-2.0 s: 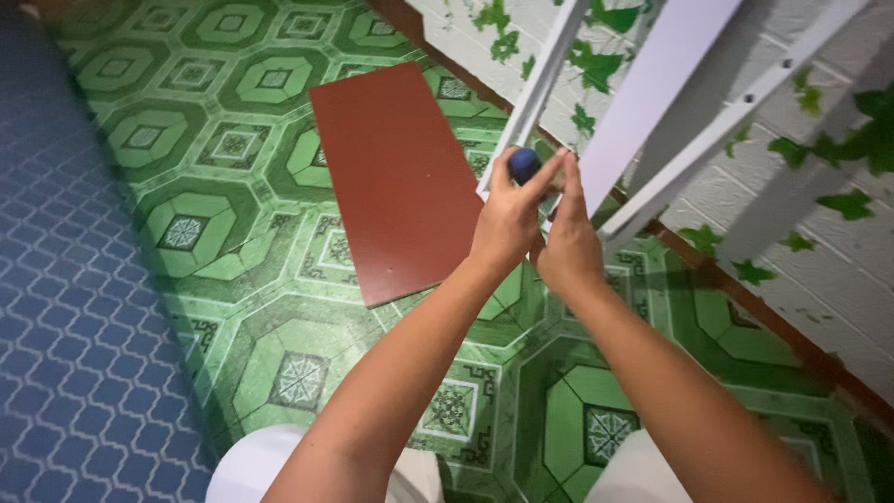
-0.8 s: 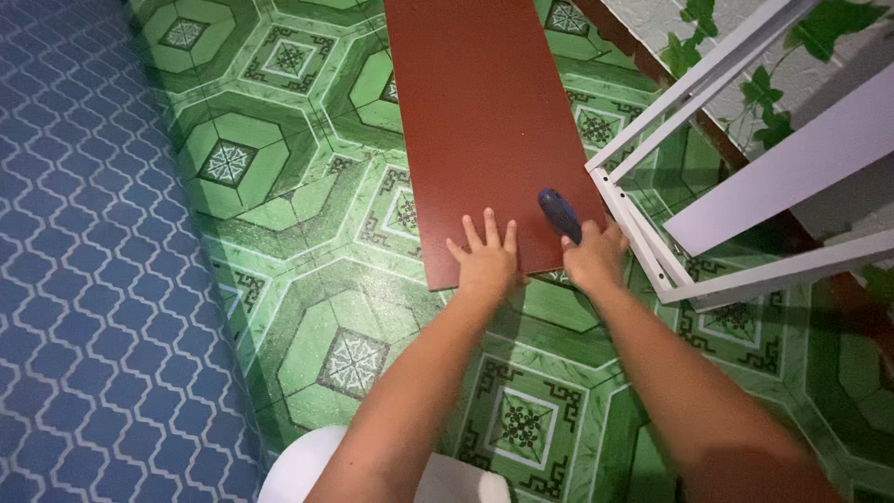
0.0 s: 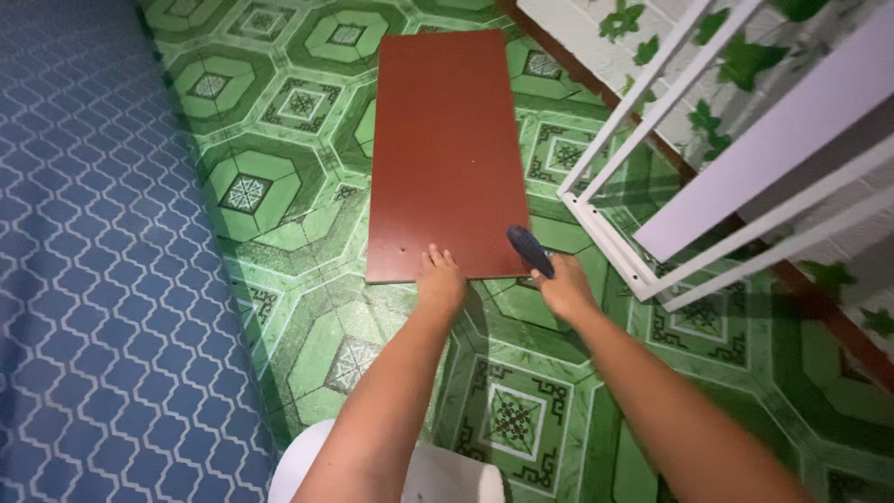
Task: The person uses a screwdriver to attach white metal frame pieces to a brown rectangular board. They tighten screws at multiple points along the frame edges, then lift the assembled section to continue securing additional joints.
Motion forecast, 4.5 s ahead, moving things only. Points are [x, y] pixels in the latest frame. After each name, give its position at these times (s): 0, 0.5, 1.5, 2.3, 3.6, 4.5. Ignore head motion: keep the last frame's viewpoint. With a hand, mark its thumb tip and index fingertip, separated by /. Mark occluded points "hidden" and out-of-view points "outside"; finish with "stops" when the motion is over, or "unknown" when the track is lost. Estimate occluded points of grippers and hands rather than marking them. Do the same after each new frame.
blue-handled screwdriver: [532, 253] [646, 208] outside outside [692, 168] [593, 262]
white metal frame: [775, 217] [775, 217] outside [845, 62] [651, 30] [694, 122]
left hand: [451, 274]/[443, 248] [565, 279]/[565, 234] outside [736, 142]/[753, 109] [653, 108]/[638, 81] [579, 274]/[569, 254]
right hand: [534, 273]/[546, 262] [627, 227]/[652, 216] outside [890, 43]/outside [651, 184]/[692, 153] [591, 266]/[602, 259]

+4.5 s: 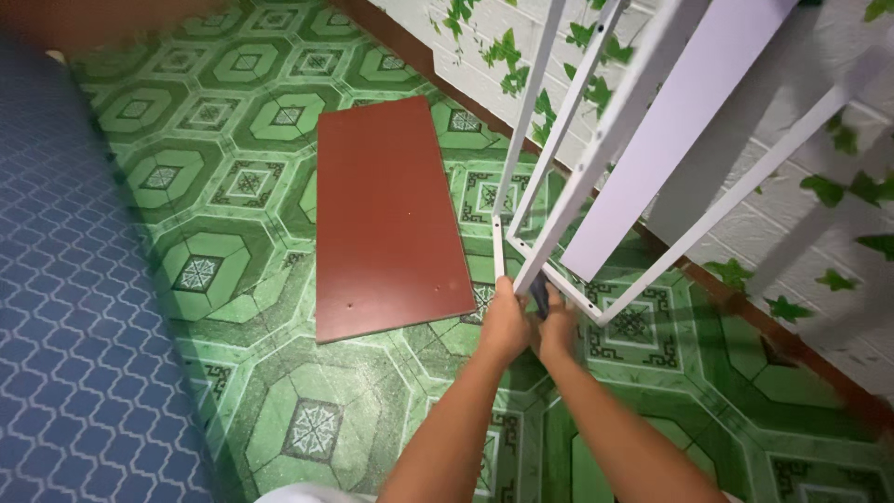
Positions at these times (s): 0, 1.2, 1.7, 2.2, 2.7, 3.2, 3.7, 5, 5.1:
blue-handled screwdriver: [539, 293] [526, 306] stops
white metal frame: [594, 161] [485, 166] [452, 154] [472, 160] [518, 162] [522, 159] [537, 156] [522, 162] [518, 163]
white metal frame: [754, 175] [754, 175] [754, 175] [754, 175] [754, 175] [754, 175] [754, 175] [743, 218] [741, 213]
left hand: [523, 306]/[512, 289] [508, 300]/[499, 296] [506, 304]/[496, 295] [506, 300]/[501, 291] [511, 301]/[505, 290] stops
right hand: [541, 298]/[552, 290] [576, 331]/[565, 312] [585, 284]/[575, 273] [577, 286]/[570, 279] [575, 295]/[570, 285] [571, 289]/[573, 286] [552, 297]/[548, 295] [576, 306]/[573, 294] [578, 300]/[575, 287]

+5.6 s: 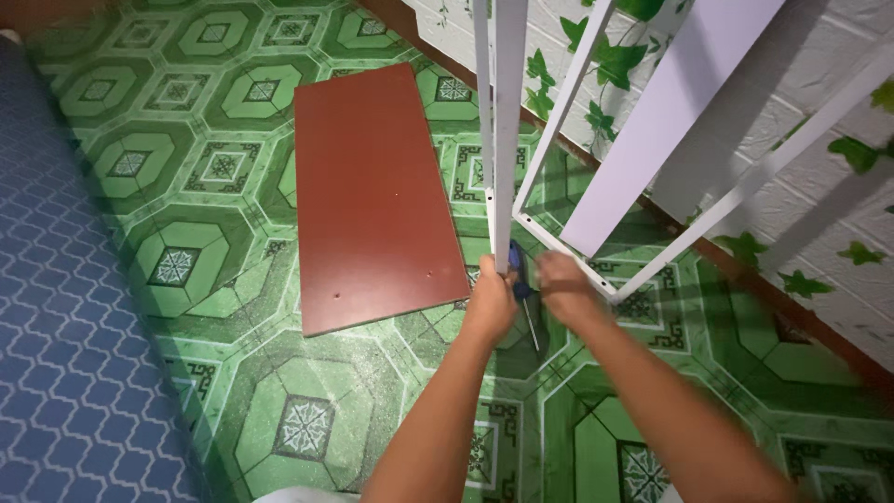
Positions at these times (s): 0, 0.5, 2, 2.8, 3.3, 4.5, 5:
white metal frame: [506, 133] [508, 130] [500, 126] [505, 123] [520, 99] outside outside
left hand: [507, 278]/[499, 268] [508, 277]/[500, 267] [507, 273]/[502, 264] [508, 273]/[501, 262] [496, 249]/[513, 265] [553, 75]/[543, 73] [568, 39]/outside
right hand: [544, 274]/[543, 267] [570, 297]/[548, 282] [562, 290]/[569, 285] [580, 284]/[575, 252] [519, 289]/[525, 247] [543, 54]/outside [562, 15]/outside

